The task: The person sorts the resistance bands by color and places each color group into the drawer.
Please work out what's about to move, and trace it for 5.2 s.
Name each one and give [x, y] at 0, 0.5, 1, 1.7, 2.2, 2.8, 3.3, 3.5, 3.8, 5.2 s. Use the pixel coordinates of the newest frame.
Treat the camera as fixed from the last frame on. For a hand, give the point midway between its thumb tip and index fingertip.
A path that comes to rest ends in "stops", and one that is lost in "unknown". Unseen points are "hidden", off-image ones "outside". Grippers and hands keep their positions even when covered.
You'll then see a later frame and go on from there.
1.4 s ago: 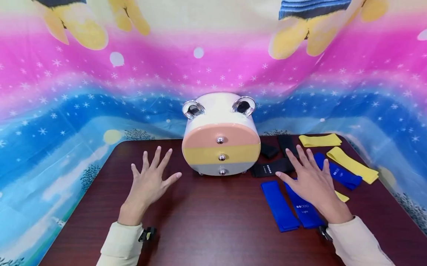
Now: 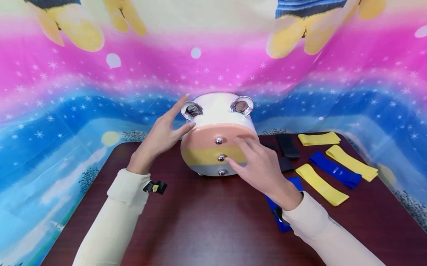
pink drawer with silver knob: [219, 137] [219, 137] [215, 136] [215, 139] [219, 147] [220, 153] stops
right hand: [230, 150] [219, 146] [217, 141] [218, 143] [219, 158] [219, 170] [218, 174] [218, 175] [218, 177] [275, 182]

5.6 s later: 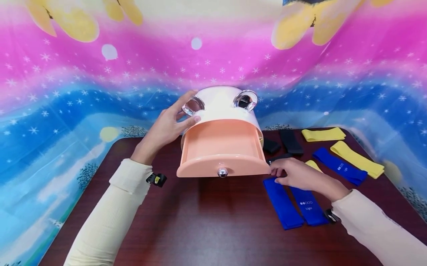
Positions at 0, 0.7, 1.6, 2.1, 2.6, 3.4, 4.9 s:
blue resistance band: [283, 203] [283, 204] [286, 202] [283, 190] [289, 176] [283, 123] [190, 138]
right hand: [274, 178] [271, 181] [279, 181] [286, 175] [296, 161] [294, 99] [183, 115]

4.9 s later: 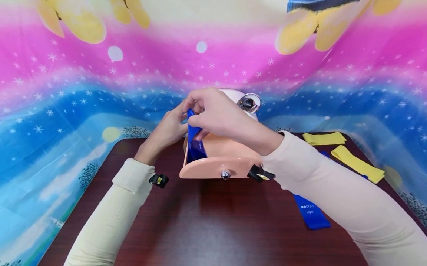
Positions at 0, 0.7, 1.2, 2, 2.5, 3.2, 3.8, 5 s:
blue resistance band: [195, 139] [216, 144] [226, 150] stops
blue resistance band: [310, 211] [310, 211] [310, 211] [310, 211] [310, 211] [310, 211] [310, 202] [302, 179]
right hand: [189, 117] [224, 125] [242, 138] [269, 141] [289, 165] [295, 181] [294, 181] [301, 166]

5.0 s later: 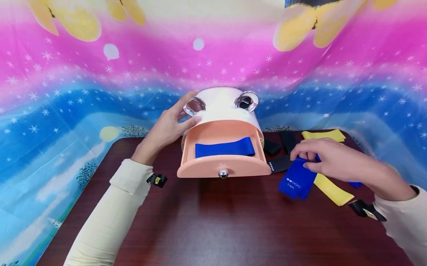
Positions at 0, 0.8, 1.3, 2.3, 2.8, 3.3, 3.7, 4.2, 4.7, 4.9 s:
blue resistance band: [298, 178] [286, 128] [250, 122] [194, 129] [185, 131] [209, 141] [220, 148] stops
left hand: [201, 105] [201, 105] [201, 104] [198, 104] [195, 113] [201, 105] stops
right hand: [300, 165] [297, 104] [257, 94] [194, 106] [179, 107] [219, 122] [238, 135] [256, 130] [291, 135] [302, 138]

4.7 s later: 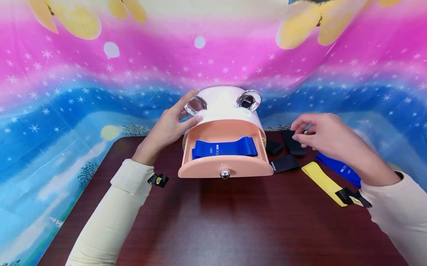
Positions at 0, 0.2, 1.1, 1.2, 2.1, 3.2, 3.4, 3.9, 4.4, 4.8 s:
blue resistance band: [342, 169] [342, 169] [342, 169] [342, 169] [342, 166] [319, 139] [310, 137] [293, 122] [262, 111] [228, 121]
right hand: [294, 135] [305, 138] [324, 150] [325, 151] [329, 155] [319, 122] [315, 117] [305, 100] [268, 87] [229, 98]

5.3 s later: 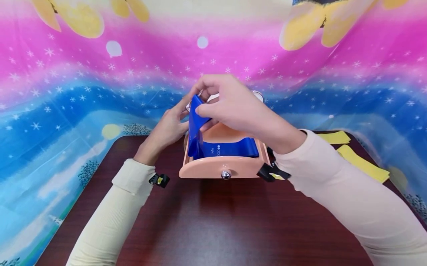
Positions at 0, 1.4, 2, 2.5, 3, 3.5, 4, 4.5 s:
pink drawer with silver knob: [225, 159] [225, 159] [225, 159] [225, 159] [225, 158] [225, 153] [223, 138] [224, 133]
blue resistance band: [196, 127] [224, 148] [226, 147] [226, 147] [226, 147] [226, 147] hidden hidden
right hand: [196, 104] [243, 136] [255, 138] [246, 165] [228, 182] [224, 173] [225, 147] [225, 138]

